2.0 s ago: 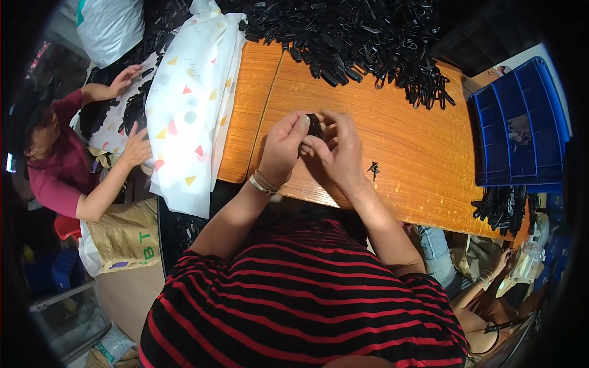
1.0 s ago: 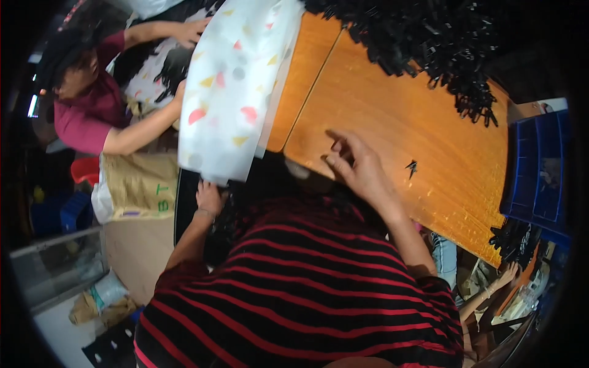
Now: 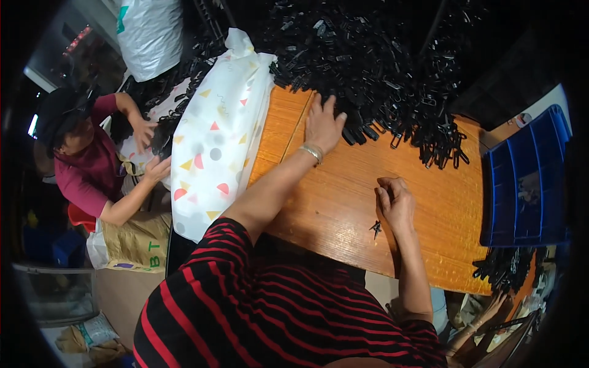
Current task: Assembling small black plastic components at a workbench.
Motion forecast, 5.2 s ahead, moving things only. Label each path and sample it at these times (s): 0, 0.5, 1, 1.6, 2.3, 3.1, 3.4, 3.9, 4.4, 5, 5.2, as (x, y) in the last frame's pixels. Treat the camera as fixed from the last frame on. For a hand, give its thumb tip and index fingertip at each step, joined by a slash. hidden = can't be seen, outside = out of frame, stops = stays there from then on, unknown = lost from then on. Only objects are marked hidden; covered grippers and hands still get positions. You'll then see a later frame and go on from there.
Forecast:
pile of black plastic loops: (437, 136) (437, 136) (437, 136) (435, 130) (406, 153) (400, 170) (399, 174) (398, 165) stops
left hand: (340, 112)/(329, 94) (294, 58)/(280, 51) (324, 79)/(315, 72) (320, 93)/(315, 85) (317, 93)/(315, 88) (318, 91)/(317, 88) (318, 89)/(315, 86) (317, 98)/(313, 86) (322, 124)/(321, 111) (324, 133)/(325, 124) (326, 151)/(330, 141)
right hand: (383, 187)/(384, 180) (381, 184)/(383, 181) (380, 181)/(382, 179) (405, 104)/(417, 94) (440, 125)/(447, 124) (450, 137)/(456, 138) (430, 141)/(434, 137) (417, 176)/(430, 165) (392, 200)/(403, 191) (410, 212)/(415, 209) (380, 206)/(387, 199)

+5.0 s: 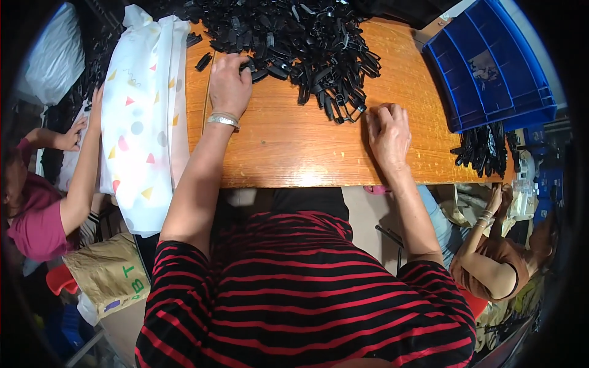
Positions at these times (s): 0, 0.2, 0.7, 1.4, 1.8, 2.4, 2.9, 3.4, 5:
black plastic clip body: hidden (261, 81) (254, 108) (261, 114) (267, 117) (270, 117) (271, 127) hidden hidden
black plastic loop: hidden hidden (323, 113) (316, 108) (288, 114) (279, 121) (276, 129) hidden hidden
left hand: (246, 68)/(245, 59) (254, 84)/(254, 73) (246, 110)/(246, 96) (263, 118)/(265, 109) (271, 124)/(272, 104) (264, 124)/(267, 107) (271, 134)/(273, 117) (267, 132)/(278, 143) (260, 107)/(262, 97)
right hand: (367, 117)/(371, 112) (332, 119)/(338, 110) (331, 121)/(333, 115) (318, 127)/(319, 115) (292, 120)/(289, 105) (281, 127)/(280, 114) (281, 137)/(279, 121) (264, 157)/(267, 133) (275, 114)/(278, 95)

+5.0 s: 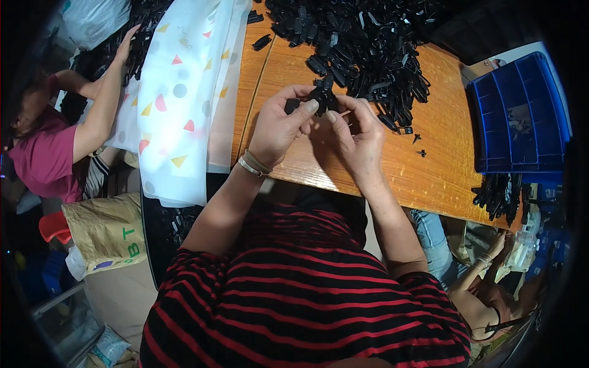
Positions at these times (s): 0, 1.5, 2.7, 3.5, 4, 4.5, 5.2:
black plastic clip body: hidden (316, 89) (315, 100) (322, 100) (323, 108) (320, 116) hidden
black plastic loop: hidden hidden (343, 107) (332, 105) (332, 112) hidden hidden
left hand: (314, 104)/(317, 94) (196, 219)/(189, 210) (324, 104)/(315, 103) (317, 109)/(319, 90) (319, 117)/(321, 99) (321, 115)/(327, 112) (310, 68)/(311, 62)
right hand: (327, 114)/(334, 96) (354, 115)/(355, 106) (341, 116)/(344, 105) (330, 113)/(335, 101) (330, 120)/(335, 108) (317, 131)/(333, 110) (357, 116)/(361, 102)

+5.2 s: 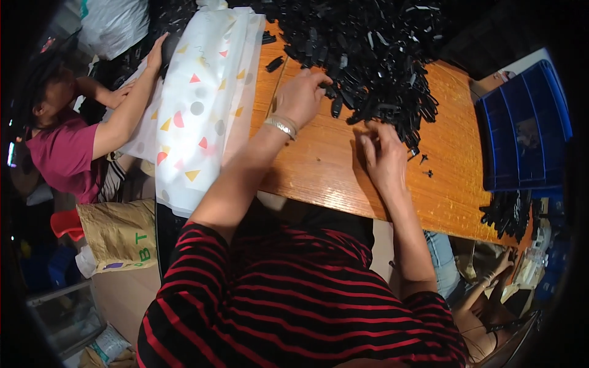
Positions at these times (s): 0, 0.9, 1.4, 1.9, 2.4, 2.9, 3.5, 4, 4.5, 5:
black plastic clip body: (326, 86) (318, 111) (325, 118) (333, 123) (333, 130) (328, 161) hidden hidden hidden hidden
black plastic loop: hidden (381, 139) (356, 143) (346, 127) (341, 138) hidden hidden hidden hidden hidden
black plastic clip body: hidden hidden hidden hidden hidden (337, 106) (337, 106) (336, 100) (326, 126) (329, 125)
black plastic loop: hidden hidden hidden hidden (388, 136) (388, 136) (388, 133) (374, 147) (371, 150) (359, 149)
left hand: (322, 89)/(323, 83) (316, 114)/(318, 97) (325, 120)/(328, 114) (333, 131)/(335, 118) (329, 137)/(333, 123) (326, 138)/(337, 147) (210, 226)/(206, 217) (337, 103)/(329, 92) (328, 110)/(322, 103) (322, 125)/(328, 115)
right hand: (366, 137)/(371, 123) (383, 145)/(387, 133) (364, 148)/(370, 141) (348, 138)/(355, 128) (341, 146)/(349, 138) (315, 169)/(331, 138) (387, 135)/(394, 128) (374, 153)/(381, 152) (369, 156)/(377, 149) (359, 155)/(366, 144)

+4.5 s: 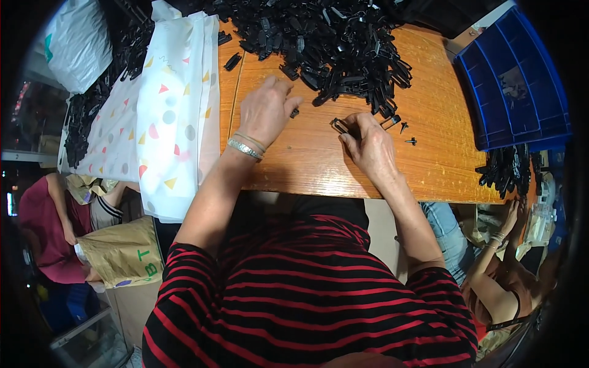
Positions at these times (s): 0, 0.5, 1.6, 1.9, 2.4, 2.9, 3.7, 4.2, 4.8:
black plastic clip body: (294, 112) (297, 111) (313, 117) (314, 127) hidden hidden hidden hidden hidden
black plastic loop: (341, 127) (328, 129) (318, 122) (315, 130) hidden hidden hidden hidden hidden
black plastic clip body: hidden hidden hidden hidden hidden (304, 99) (296, 110) (306, 114) (307, 117)
black plastic loop: hidden hidden hidden hidden hidden (328, 114) (321, 133) (322, 115) (314, 124)
left hand: (293, 96)/(287, 90) (290, 112)/(294, 101) (306, 122)/(312, 107) (309, 131)/(315, 120) (308, 104)/(312, 113) (297, 99)/(303, 90) (294, 111)/(298, 106) (301, 117)/(305, 105) (304, 126)/(308, 109)
right hand: (345, 134)/(352, 126) (334, 135)/(339, 123) (320, 131)/(325, 119) (316, 138)/(323, 120) (303, 135)/(311, 115) (331, 131)/(339, 123) (327, 136)/(331, 127) (322, 122)/(326, 110) (311, 131)/(317, 120)

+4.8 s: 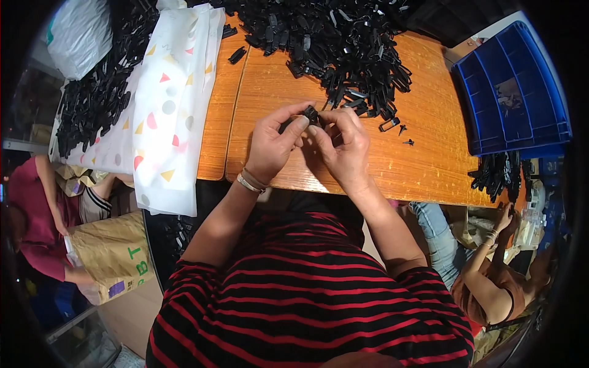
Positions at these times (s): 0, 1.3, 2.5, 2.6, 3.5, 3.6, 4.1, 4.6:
black plastic clip body: hidden hidden (289, 109) (289, 109) (288, 108) (286, 113) (293, 131) hidden
black plastic loop: hidden (317, 108) (307, 110) (304, 110) (301, 116) (297, 123) hidden hidden
left hand: (308, 122)/(312, 106) (228, 113)/(231, 106) (297, 120)/(296, 103) (291, 119)/(291, 102) (291, 118)/(294, 102) (290, 119)/(294, 105) (290, 109)/(302, 126) (289, 72)/(291, 63)
right hand: (313, 128)/(320, 117) (325, 110)/(323, 100) (300, 117)/(306, 105) (298, 119)/(306, 105) (297, 126)/(299, 109) (294, 131)/(298, 114) (285, 145)/(298, 120) (322, 96)/(333, 89)

